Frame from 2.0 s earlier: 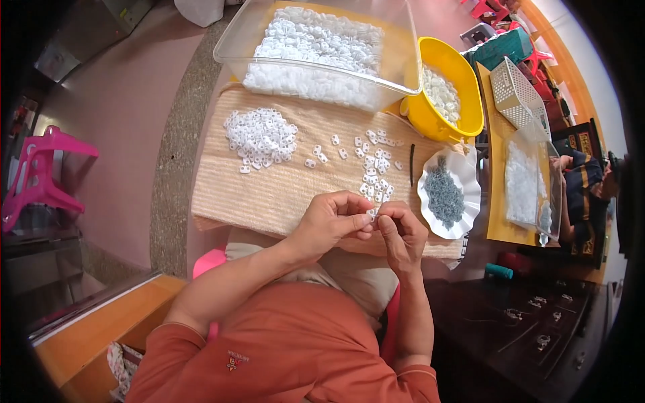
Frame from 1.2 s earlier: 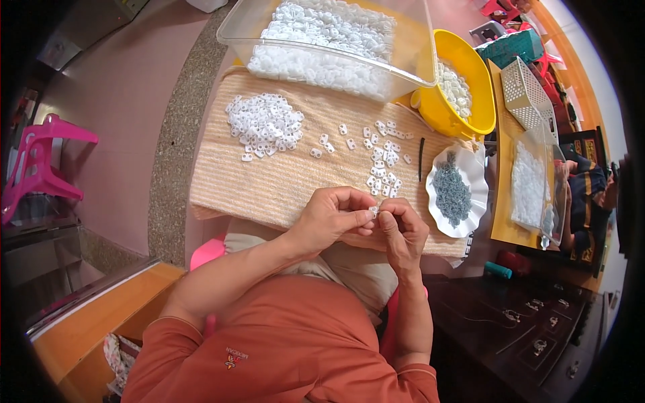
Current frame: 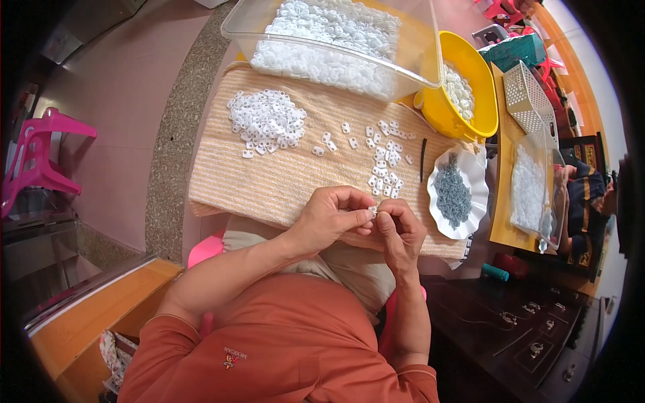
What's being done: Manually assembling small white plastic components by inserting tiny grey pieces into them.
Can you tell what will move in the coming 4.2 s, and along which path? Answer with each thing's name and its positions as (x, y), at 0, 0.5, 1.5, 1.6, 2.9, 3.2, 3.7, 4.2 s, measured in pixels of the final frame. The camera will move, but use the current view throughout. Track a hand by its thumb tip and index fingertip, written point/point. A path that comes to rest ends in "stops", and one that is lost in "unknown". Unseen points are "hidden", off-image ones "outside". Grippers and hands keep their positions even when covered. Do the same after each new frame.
small white plastic piece: (373, 211) (370, 214) (372, 213) (373, 211) (350, 171) (344, 167) (347, 169) (358, 184)
left hand: (369, 213)/(374, 207) (369, 215)/(374, 209) (371, 215)/(375, 208) (371, 215)/(375, 208) (348, 175)/(349, 168) (342, 169)/(342, 162) (346, 172)/(347, 164) (354, 186)/(357, 177)
right hand: (380, 216)/(381, 213) (372, 222)/(375, 220) (381, 214)/(378, 216) (381, 215)/(378, 215) (387, 214)/(388, 208) (362, 215)/(363, 209) (363, 226)/(361, 219) (375, 211)/(375, 207)

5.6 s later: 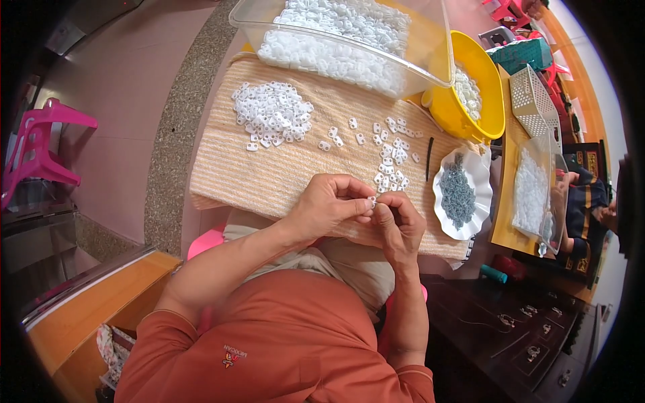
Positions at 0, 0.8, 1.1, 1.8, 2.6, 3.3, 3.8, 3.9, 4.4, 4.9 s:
handful of white plastic housings: hidden hidden hidden hidden hidden hidden hidden hidden (320, 32) outside
right hand: (379, 207)/(380, 205) (364, 221)/(375, 213) (362, 221)/(375, 214) (380, 211)/(380, 205) (380, 210)/(377, 207) (420, 54)/(421, 47) (300, 52)/(278, 33) (292, 47)/(280, 30) (306, 32)/(318, 26) (341, 8)/(354, 12)

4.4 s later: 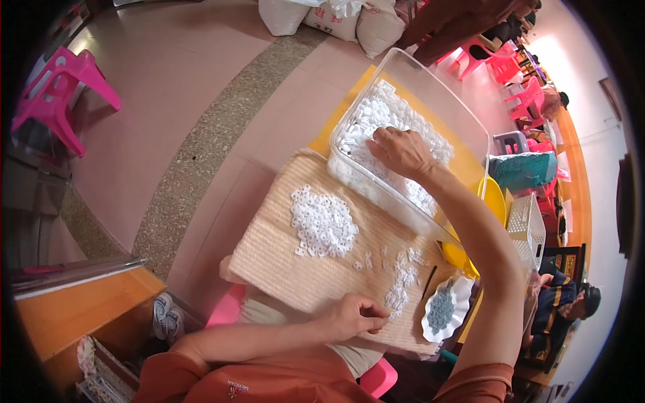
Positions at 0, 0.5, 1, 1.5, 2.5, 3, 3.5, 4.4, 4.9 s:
small white plastic piece: hidden hidden (385, 333) (386, 333) (384, 328) (384, 326) (385, 326) (380, 300) (380, 301)
handful of white plastic housings: (381, 148) (438, 167) (402, 223) (375, 257) (385, 267) stops
right hand: (371, 146)/(381, 140) (429, 180)/(434, 183) (381, 264)/(388, 264) (379, 263)/(383, 258) (388, 290)/(395, 282) (386, 293)/(392, 285) (379, 295)/(387, 288) (377, 307)/(379, 293) (373, 306)/(376, 292)

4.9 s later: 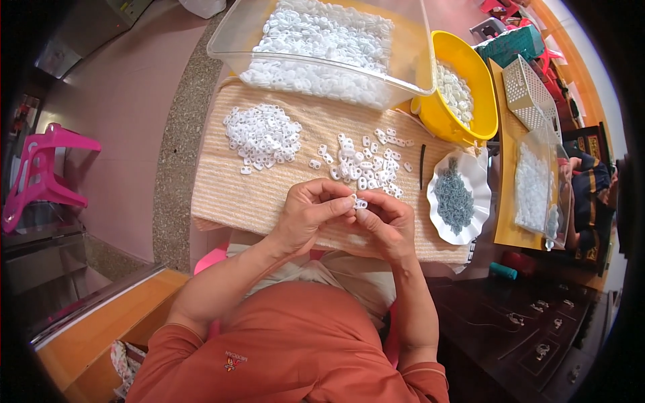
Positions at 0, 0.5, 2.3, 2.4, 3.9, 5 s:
small white plastic piece: (354, 199) (355, 202) (357, 205) (357, 205) (360, 208) (364, 212)
left hand: (346, 201)/(349, 194) (347, 203)/(351, 196) (351, 205)/(353, 198) (351, 205)/(353, 199) (354, 208)/(357, 202) (355, 212)/(360, 205)
right hand: (359, 213)/(357, 196) (363, 214)/(356, 196) (371, 213)/(371, 194) (371, 213)/(371, 194) (367, 220)/(370, 199) (366, 223)/(369, 203)

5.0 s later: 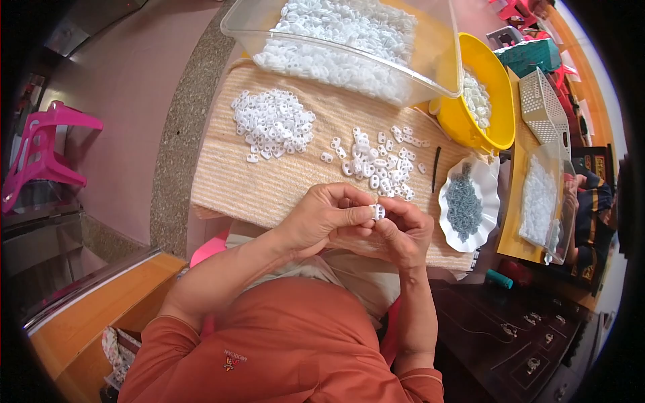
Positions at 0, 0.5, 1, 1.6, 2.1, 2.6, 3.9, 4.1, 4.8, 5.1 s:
white oval plastic housing: (379, 212) (377, 218) (375, 219) (485, 175) (523, 136) hidden hidden hidden hidden hidden
left hand: (365, 211)/(371, 204) (367, 215)/(367, 213) (368, 219)/(363, 216) (374, 222)/(371, 218) (371, 213)/(368, 210) (364, 195)/(359, 193) (373, 215)/(375, 209) (371, 216)/(371, 211) (369, 216)/(367, 210) (372, 218)/(372, 210)
right hand: (375, 223)/(379, 202) (367, 228)/(374, 204) (366, 230)/(370, 211) (484, 190)/(489, 177) (521, 143)/(530, 132) (393, 204)/(397, 195) (413, 219)/(417, 216) (437, 211)/(448, 203) (440, 206)/(445, 202) (447, 209)/(451, 205)

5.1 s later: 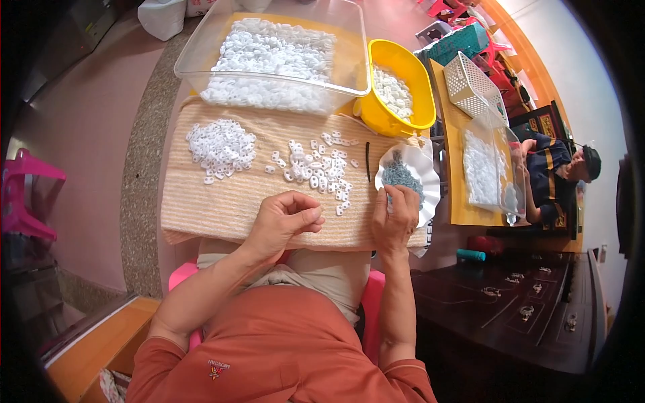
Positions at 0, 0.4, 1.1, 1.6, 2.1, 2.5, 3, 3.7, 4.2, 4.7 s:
small white plastic piece: (321, 215) (326, 211) (328, 209) (324, 211) (324, 213) (325, 214) (324, 215) (324, 214) (313, 200) (308, 195)
tiny grey pin: hidden hidden hidden (331, 212) (330, 214) (330, 215) hidden hidden (319, 198) (314, 193)
left hand: (316, 211)/(316, 206) (320, 212)/(323, 208) (320, 214)/(323, 208) (318, 214)/(323, 207) (319, 214)/(321, 207) (320, 215)/(322, 208) (320, 219)/(322, 211) (319, 216)/(322, 209) (308, 202)/(310, 195) (303, 196)/(306, 191)
right hand: (386, 192)/(389, 188) (376, 199)/(377, 197) (330, 220)/(333, 215) (334, 216)/(334, 214) (334, 216)/(335, 214) (332, 217)/(333, 216) (328, 222)/(329, 219) (327, 226)/(329, 212) (328, 191)/(330, 178) (322, 194)/(323, 187)

